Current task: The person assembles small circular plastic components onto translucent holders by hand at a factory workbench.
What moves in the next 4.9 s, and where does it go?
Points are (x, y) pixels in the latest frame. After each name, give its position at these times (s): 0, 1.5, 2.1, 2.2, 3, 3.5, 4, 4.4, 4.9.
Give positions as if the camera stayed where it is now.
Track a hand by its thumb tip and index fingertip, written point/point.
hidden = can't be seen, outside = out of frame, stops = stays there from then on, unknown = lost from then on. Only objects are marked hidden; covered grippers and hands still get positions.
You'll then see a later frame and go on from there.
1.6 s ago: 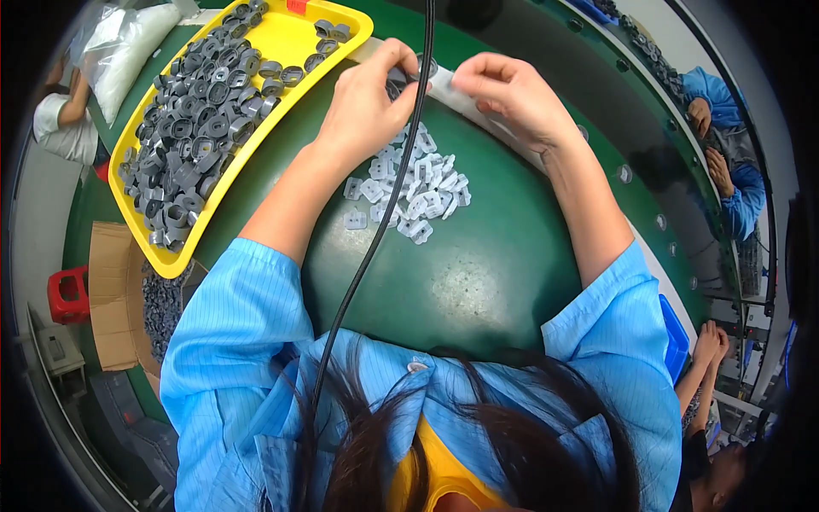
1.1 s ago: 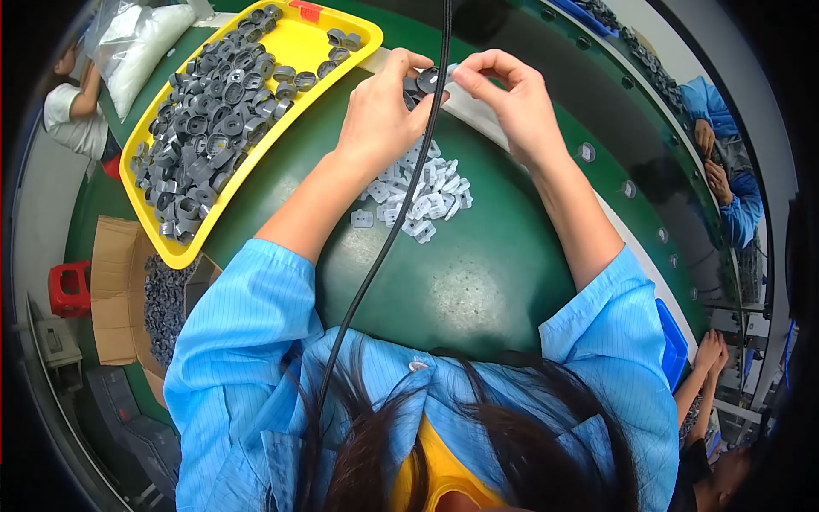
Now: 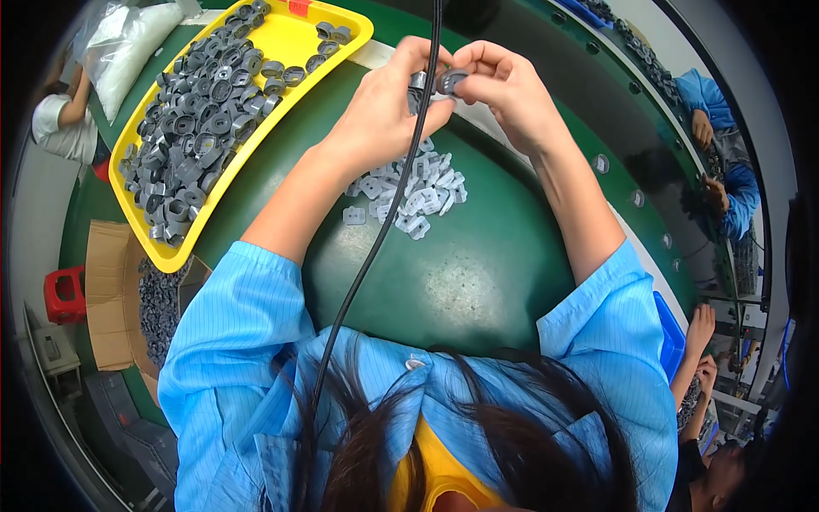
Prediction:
dark gray round plastic cap: (450, 82) hidden (547, 103) stops
dark gray round plastic cap: (418, 87) (437, 71) (411, 100) (423, 93) (441, 82) (434, 82) (461, 105) (469, 85) hidden
dark gray round plastic cap: hidden hidden hidden hidden hidden hidden hidden (410, 96) (365, 99)
translucent plastic holder: hidden (438, 72) (427, 87) (425, 90) (418, 85) (419, 86) (442, 107) (452, 86) hidden
left hand: (445, 104)/(443, 66) (420, 69)/(435, 55) (436, 111)/(429, 79) (437, 110)/(432, 79) (439, 99)/(417, 69) (433, 98)/(417, 72) (450, 126)/(456, 87) (462, 107)/(443, 66) (406, 114)/(403, 83)
right hand: (458, 84)/(453, 70) (445, 74)/(445, 72) (429, 101)/(432, 85) (432, 93)/(435, 79) (427, 93)/(428, 94) (425, 83)/(428, 82) (452, 108)/(449, 102) (457, 83)/(445, 76) (467, 117)/(455, 105)

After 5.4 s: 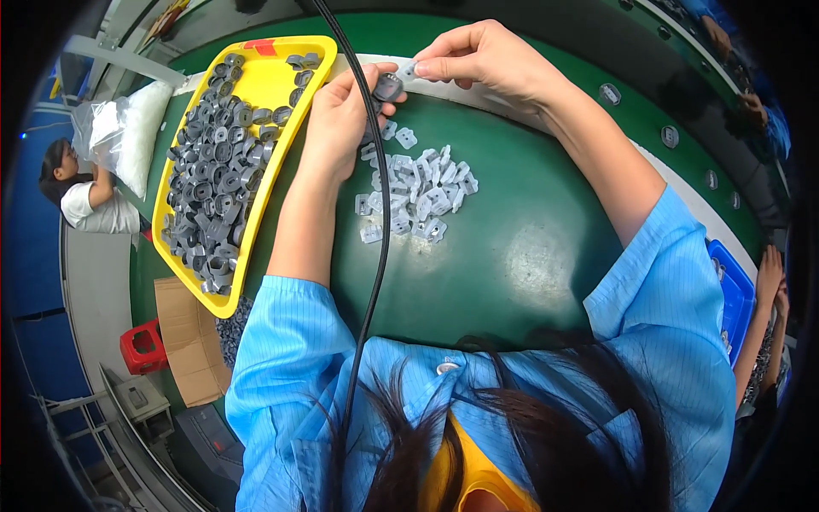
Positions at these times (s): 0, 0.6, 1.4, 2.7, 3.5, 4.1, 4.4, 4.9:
dark gray round plastic cap: (388, 87) (393, 69) (399, 77) (471, 49) (527, 59) stops
dark gray round plastic cap: hidden hidden hidden hidden (371, 101) (371, 53) (383, 75) (389, 73)
left hand: (377, 64)/(397, 67) (412, 83)/(402, 54) (380, 60)/(401, 68) (387, 112)/(379, 72) (382, 108)/(366, 82) (396, 61)/(379, 40) (387, 79)/(373, 53) (402, 92)/(389, 58)
right hand: (420, 77)/(420, 76) (417, 60)/(413, 69) (408, 71)/(415, 60) (475, 45)/(475, 41) (470, 196)/(414, 140) (450, 89)/(454, 89) (444, 123)/(440, 109) (402, 64)/(404, 65)

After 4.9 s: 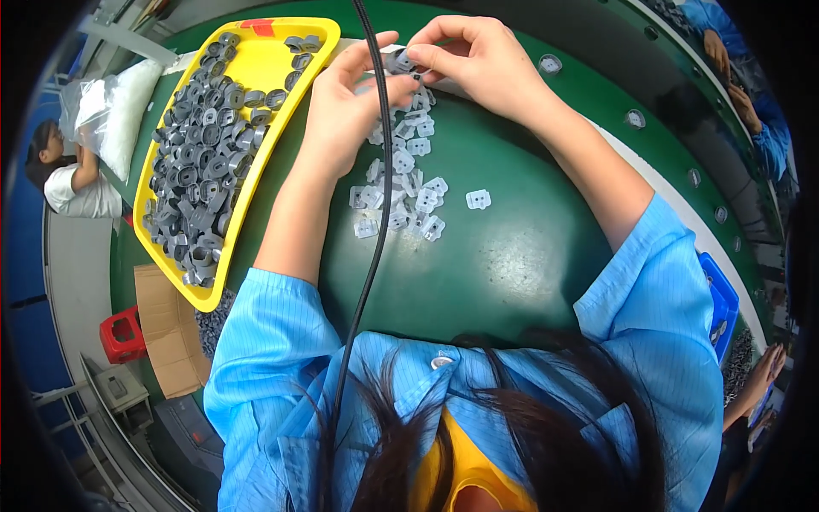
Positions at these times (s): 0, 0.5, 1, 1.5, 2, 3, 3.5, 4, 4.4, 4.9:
dark gray round plastic cap: (398, 61) (404, 71) (429, 78) (450, 48) hidden hidden (552, 68) stops
dark gray round plastic cap: hidden hidden hidden (404, 91) (368, 67) (381, 81) (409, 67) (420, 65) (405, 73) (420, 73)
translucent plastic holder: (404, 59) (406, 69) (426, 78) (448, 47) hidden hidden hidden hidden hidden hidden
translucent plastic holder: (477, 200) (477, 200) (477, 200) (477, 200) (477, 200) (434, 107) (409, 62) (409, 60) (400, 69) (413, 70)
left hand: (409, 82)/(397, 47) (422, 85)/(397, 52) (436, 95)/(425, 56) (421, 98)/(407, 43) (387, 69)/(387, 46) (422, 83)/(391, 56) (426, 87)/(403, 50) (426, 80)/(398, 48) (427, 80)/(399, 51) (429, 85)/(405, 55)
right hand: (412, 53)/(412, 55) (411, 61)/(419, 52) (431, 68)/(431, 71) (441, 41)/(437, 36) (477, 73)/(478, 59) (411, 97)/(420, 90) (413, 63)/(425, 57) (409, 60)/(413, 61) (401, 70)/(408, 66) (413, 66)/(416, 59)

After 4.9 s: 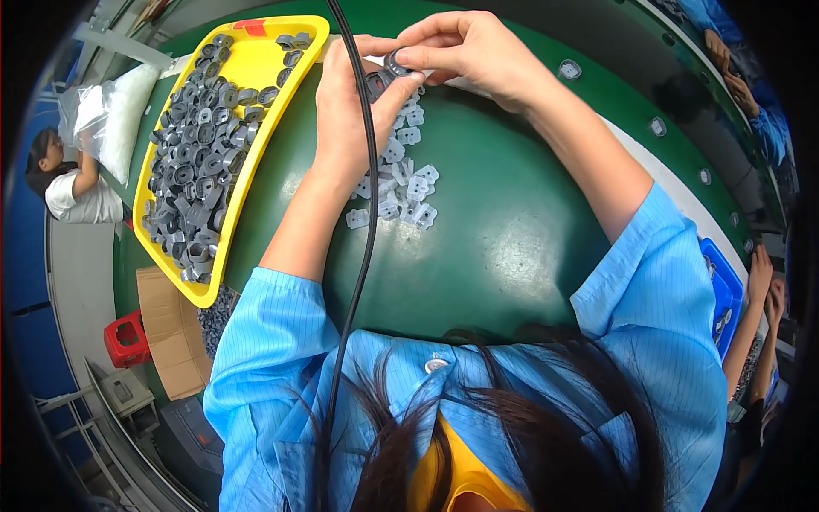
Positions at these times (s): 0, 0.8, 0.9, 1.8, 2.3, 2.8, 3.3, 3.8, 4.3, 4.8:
dark gray round plastic cap: (399, 61) (403, 50) (407, 54) (467, 29) (524, 46) (610, 87) stops
dark gray round plastic cap: (376, 84) (376, 71) (379, 73) (368, 71) (363, 70) (377, 62) (399, 67) (388, 63) (393, 65) (410, 64)
translucent plastic holder: hidden hidden hidden hidden hidden hidden (402, 61) (394, 61) (402, 63) (419, 62)
left hand: (416, 75)/(390, 47) (428, 70)/(405, 28) (428, 70)/(405, 29) (374, 50)/(371, 57) (386, 74)/(373, 50) (401, 76)/(379, 50) (412, 85)/(403, 46) (424, 71)/(389, 43) (421, 74)/(392, 43) (433, 86)/(428, 40)
right hand: (399, 58)/(403, 51) (407, 39)/(387, 25) (407, 39)/(389, 27) (466, 29)/(469, 20) (451, 39)/(458, 28) (424, 103)/(419, 83) (409, 58)/(415, 55) (407, 63)/(412, 59) (409, 59)/(411, 52) (428, 67)/(414, 56)

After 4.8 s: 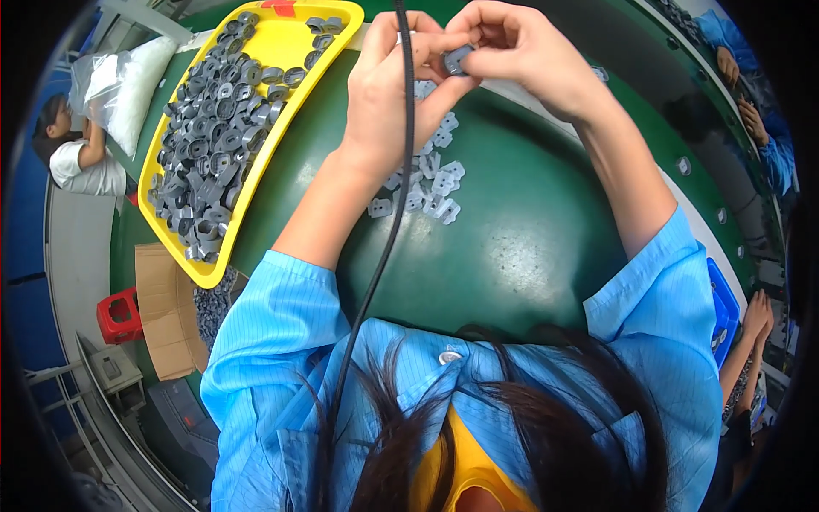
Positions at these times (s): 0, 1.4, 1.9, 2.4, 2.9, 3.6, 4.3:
dark gray round plastic cap: (458, 60) (582, 45) stops
dark gray round plastic cap: hidden (372, 21) (427, 48) (431, 56) (452, 66) (463, 79) hidden
dark gray round plastic cap: hidden (353, 40) (394, 68) (398, 73) (421, 79) (429, 84) (422, 57)
translucent plastic holder: hidden (459, 60) (450, 32) (431, 54) (450, 67) (461, 80) hidden
left hand: (468, 85)/(471, 40) (373, 35)/(359, 6) (441, 69)/(416, 38) (454, 71)/(420, 48) (454, 85)/(434, 55) (459, 98)/(449, 60) (435, 76)/(426, 39)
right hand: (467, 66)/(453, 54) (455, 75)/(451, 64) (452, 33)/(447, 33) (438, 50)/(447, 45) (451, 62)/(452, 66) (465, 71)/(461, 69) (444, 59)/(447, 49)

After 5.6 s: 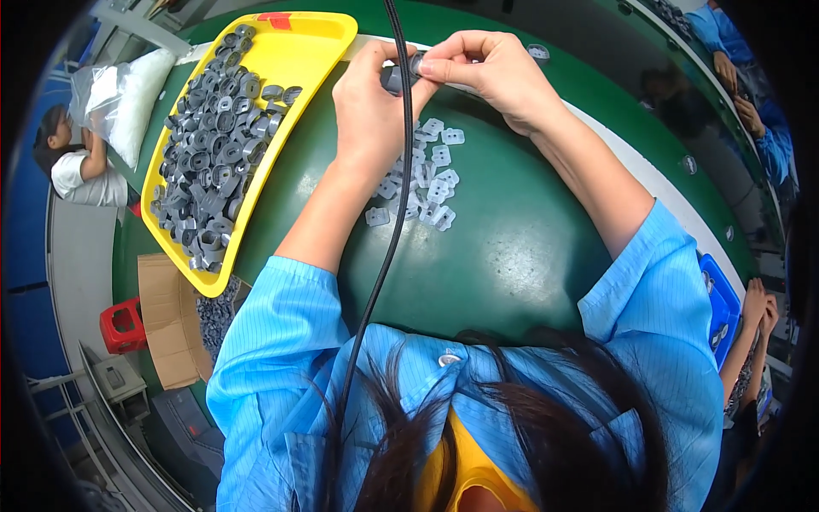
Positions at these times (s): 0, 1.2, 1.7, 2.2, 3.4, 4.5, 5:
dark gray round plastic cap: (416, 65) (496, 44) (608, 98) stops
dark gray round plastic cap: (392, 79) (373, 69) (413, 66) (419, 71) (483, 52) (556, 61) (556, 61)
dark gray round plastic cap: hidden hidden hidden hidden (395, 77) (406, 67) (421, 75)
translucent plastic holder: hidden (452, 136) (439, 99) (424, 62) hidden hidden hidden
left hand: (442, 79)/(408, 58) (399, 66)/(386, 45) (427, 75)/(397, 44) (438, 77)/(409, 51) (423, 82)/(400, 75) (420, 87)/(407, 56) (442, 86)/(425, 58)
right hand: (422, 71)/(427, 65) (495, 44)/(497, 37) (462, 113)/(444, 95) (433, 62)/(437, 59) (477, 49)/(478, 40) (437, 94)/(462, 83) (429, 75)/(441, 71)

